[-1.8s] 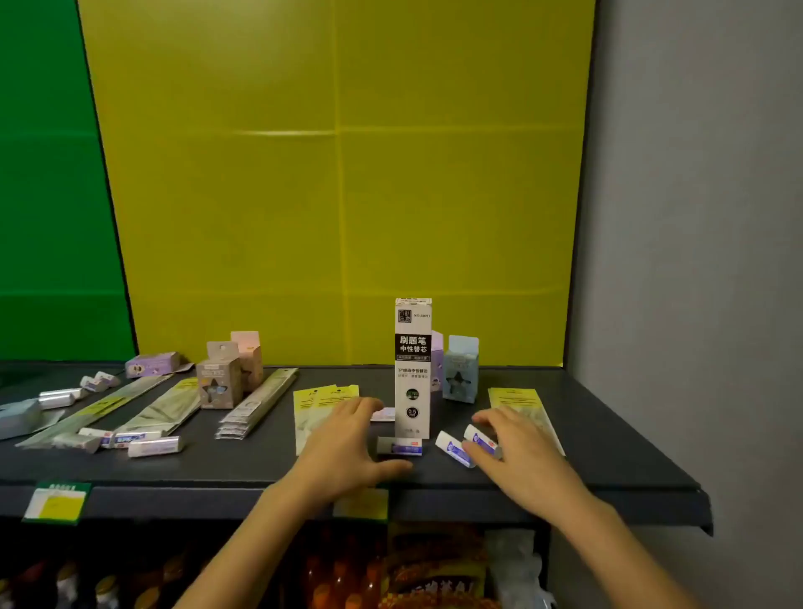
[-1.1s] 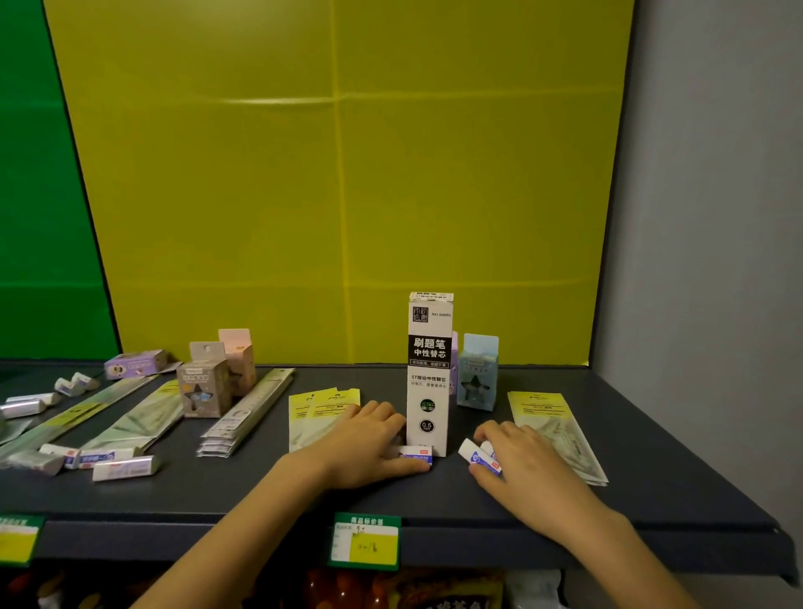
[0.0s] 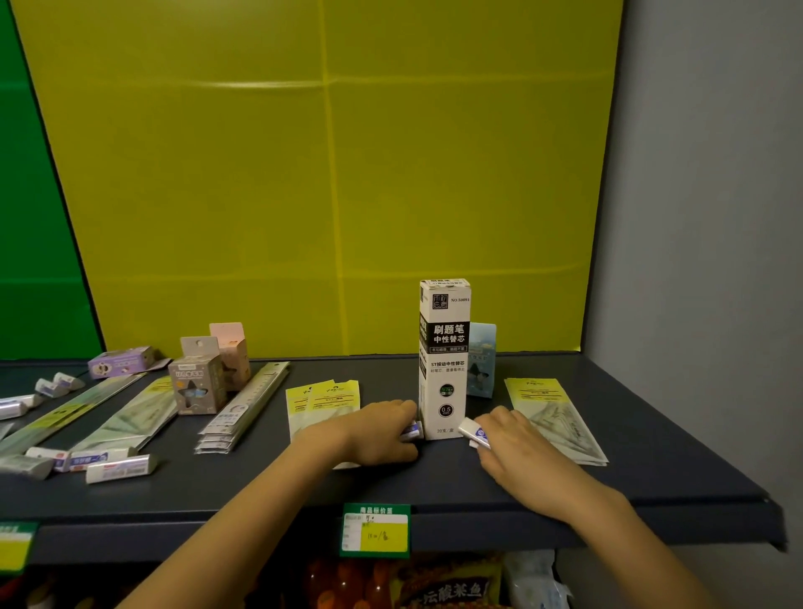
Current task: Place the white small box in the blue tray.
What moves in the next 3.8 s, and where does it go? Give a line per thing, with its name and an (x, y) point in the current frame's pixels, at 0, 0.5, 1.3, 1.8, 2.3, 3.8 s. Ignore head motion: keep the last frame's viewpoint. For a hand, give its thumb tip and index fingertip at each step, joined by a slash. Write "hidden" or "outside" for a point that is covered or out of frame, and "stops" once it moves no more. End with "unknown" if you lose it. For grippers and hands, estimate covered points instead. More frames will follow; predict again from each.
pair of white erasers with blue labels: (412, 431) (298, 386) hidden hidden hidden outside
pair of white erasers with blue labels: (477, 433) (450, 397) outside outside outside outside
left hand: (417, 445)/(410, 426) (312, 386)/(310, 384) unknown
right hand: (473, 434)/(466, 419) (429, 405)/(430, 397) outside outside outside outside

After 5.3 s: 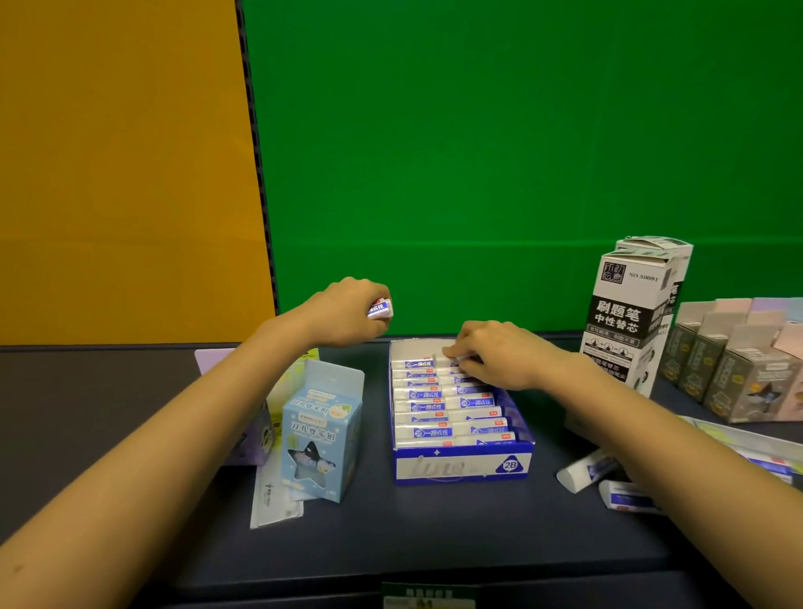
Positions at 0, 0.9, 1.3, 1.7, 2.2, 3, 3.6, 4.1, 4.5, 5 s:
pair of white erasers with blue labels: (379, 309) (356, 317) (360, 308) (385, 311) (454, 356) (443, 367) (444, 368) (440, 368) hidden hidden
pair of white erasers with blue labels: (449, 362) (410, 357) (435, 361) (435, 361) hidden hidden hidden hidden hidden hidden
left hand: (388, 321)/(383, 317) (378, 334)/(366, 319) (384, 333)/(370, 309) (420, 338)/(392, 315) (421, 316)/(401, 323) (430, 375)/(424, 354) (420, 372)/(421, 356) (416, 364)/(419, 362) (493, 361)/(488, 364) (691, 530)/(627, 447)
right hand: (454, 354)/(438, 348) (408, 363)/(401, 351) (391, 306)/(381, 309) (401, 319)/(392, 314) (457, 350)/(457, 341) (467, 364)/(456, 353) (470, 362)/(454, 353) (470, 356)/(457, 358) (541, 359)/(513, 354) (754, 468)/(721, 434)

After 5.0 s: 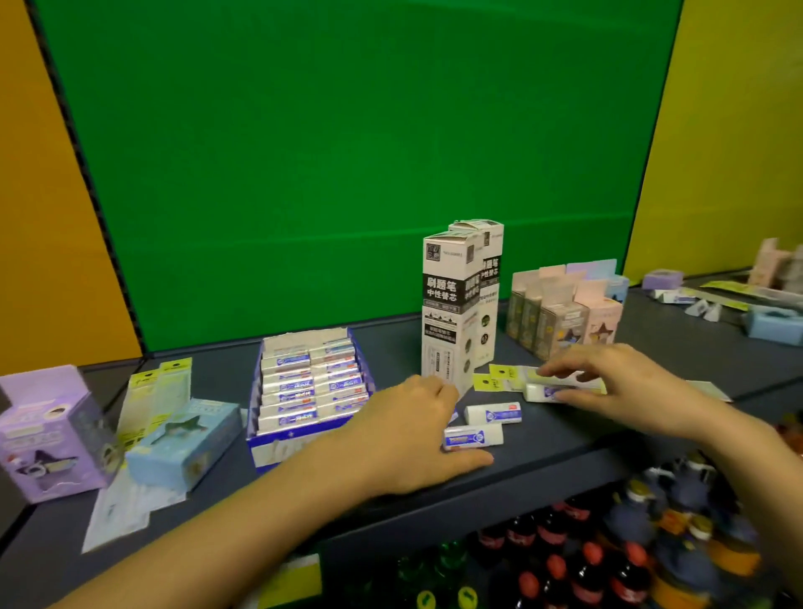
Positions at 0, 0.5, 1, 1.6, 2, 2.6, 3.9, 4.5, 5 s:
bunch of white erasers with blue labels: (474, 427) (448, 424) (457, 404) (452, 424) (261, 369) (275, 342) (242, 338) (271, 337) (301, 349)
white eraser with blue label: (550, 393) (554, 395) (568, 376) (530, 348) (349, 345) (321, 361) (309, 364) hidden hidden
left hand: (494, 450)/(460, 397) (475, 434)/(462, 396) (482, 408)/(495, 391) (484, 428)/(467, 409) (277, 373)/(272, 349) (272, 345)/(271, 327) (247, 340)/(236, 324) (286, 340)/(272, 332) (284, 351)/(271, 340)
right hand: (547, 394)/(529, 373) (547, 397)/(529, 379) (558, 378)/(547, 371) (520, 353)/(483, 335) (343, 341)/(326, 330) (324, 354)/(313, 342) (290, 376)/(290, 363) (259, 333)/(267, 318) (331, 330)/(324, 327)

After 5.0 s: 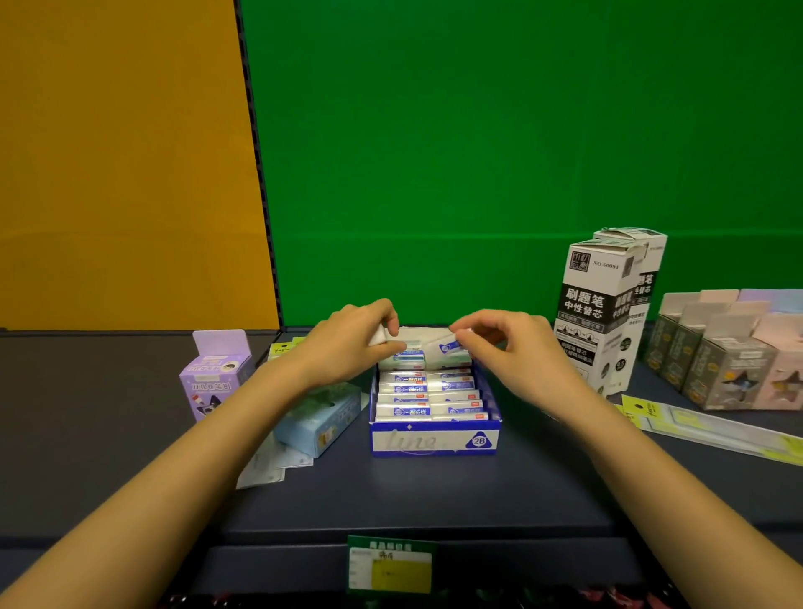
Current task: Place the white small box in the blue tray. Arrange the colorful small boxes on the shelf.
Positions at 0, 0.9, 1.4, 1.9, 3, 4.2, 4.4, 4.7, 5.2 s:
bunch of white erasers with blue labels: (417, 344) (426, 369) (428, 372) (427, 375) hidden hidden hidden hidden hidden
purple box with star window: (218, 380) (218, 380) (218, 380) (218, 380) (221, 389) (584, 368) (776, 420) outside outside
light blue box with star window: (319, 418) (319, 418) (319, 418) (319, 418) (311, 417) (796, 397) outside outside outside
left hand: (406, 344)/(395, 332) (418, 371)/(420, 355) (403, 369)/(416, 356) (413, 371)/(413, 373) (244, 407)/(224, 349) (626, 412)/(586, 348) (799, 437)/outside outside outside
right hand: (456, 331)/(447, 327) (448, 369)/(441, 350) (453, 358)/(446, 349) (451, 364)/(436, 362) (295, 419)/(348, 394) outside/(801, 330) outside outside outside

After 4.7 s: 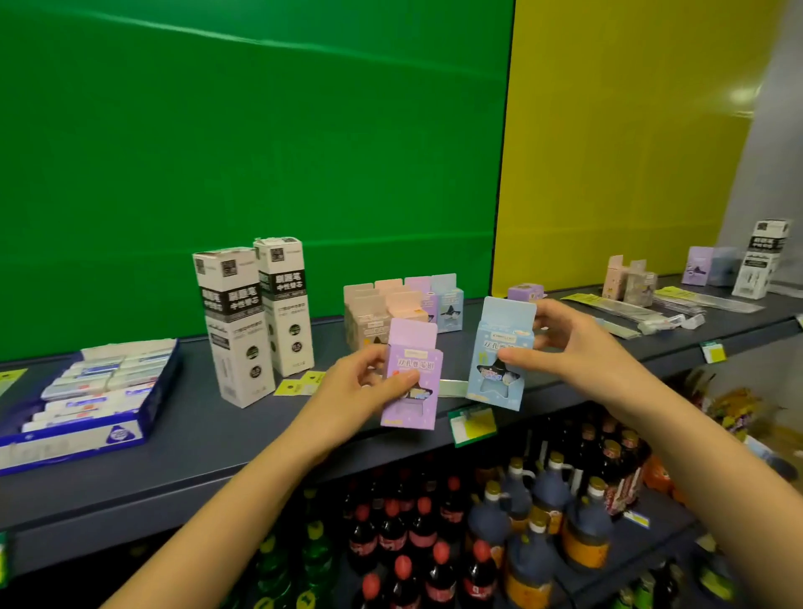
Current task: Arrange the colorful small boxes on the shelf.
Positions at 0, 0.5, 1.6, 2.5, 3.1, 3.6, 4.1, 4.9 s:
purple box with star window: (412, 378) (465, 302) (441, 308) (446, 295) stops
light blue box with star window: (501, 357) (517, 296) (468, 306) (468, 291) stops
purple box with star window: (526, 293) (526, 293) (526, 293) (526, 293) (526, 293) (526, 293) (534, 290) (551, 237)
light blue box with star window: (578, 334) (578, 334) (578, 334) (578, 334) (591, 326) (594, 331) (631, 282) (603, 254)
left hand: (414, 372)/(419, 360) (476, 305)/(457, 284) (437, 304)/(421, 284) (446, 280)/(427, 261) (543, 291)/(530, 293) (549, 287)/(533, 284) (544, 290)/(522, 284) (573, 236)/(564, 233)
right hand: (497, 352)/(498, 316) (515, 289)/(517, 267) (468, 306)/(468, 280) (481, 279)/(473, 258) (589, 315)/(584, 321) (588, 330)/(590, 311) (622, 281)/(629, 265) (593, 255)/(608, 235)

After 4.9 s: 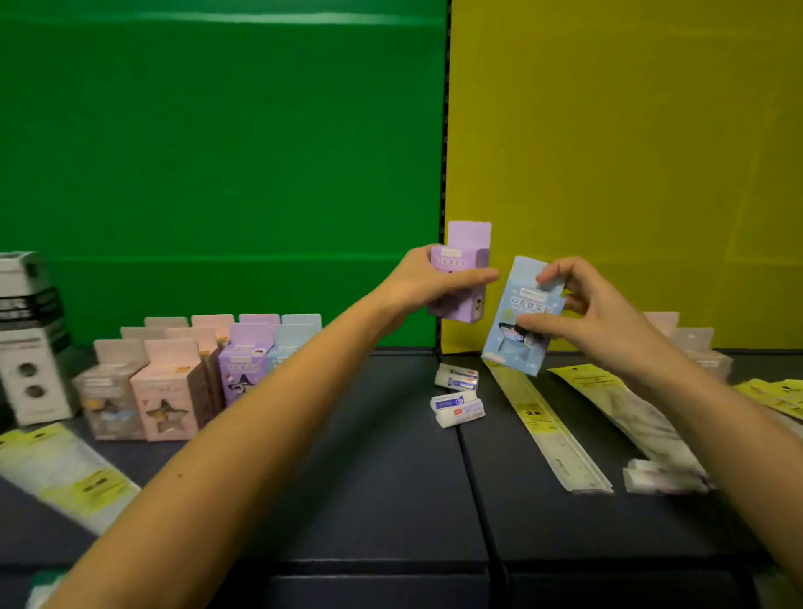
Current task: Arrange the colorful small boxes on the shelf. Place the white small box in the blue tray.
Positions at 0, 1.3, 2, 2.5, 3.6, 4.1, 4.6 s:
purple box with star window: (460, 275) (223, 390) (226, 383) stops
light blue box with star window: (524, 319) (279, 390) (278, 381) stops
pair of white erasers with blue labels: (457, 408) (457, 408) (457, 408) (457, 408) (457, 408) (470, 400) (555, 365)
left hand: (494, 276)/(479, 270) (232, 379)/(233, 329) (160, 366)/(155, 284) (97, 441)/(134, 350) (386, 393)/(388, 376) (435, 374)/(435, 351) (461, 395)/(450, 370)
right hand: (516, 317)/(542, 283) (281, 384)/(293, 337) (270, 375)/(311, 311) (249, 408)/(281, 352) (439, 421)/(434, 374) (454, 413)/(462, 383) (514, 376)/(515, 359)

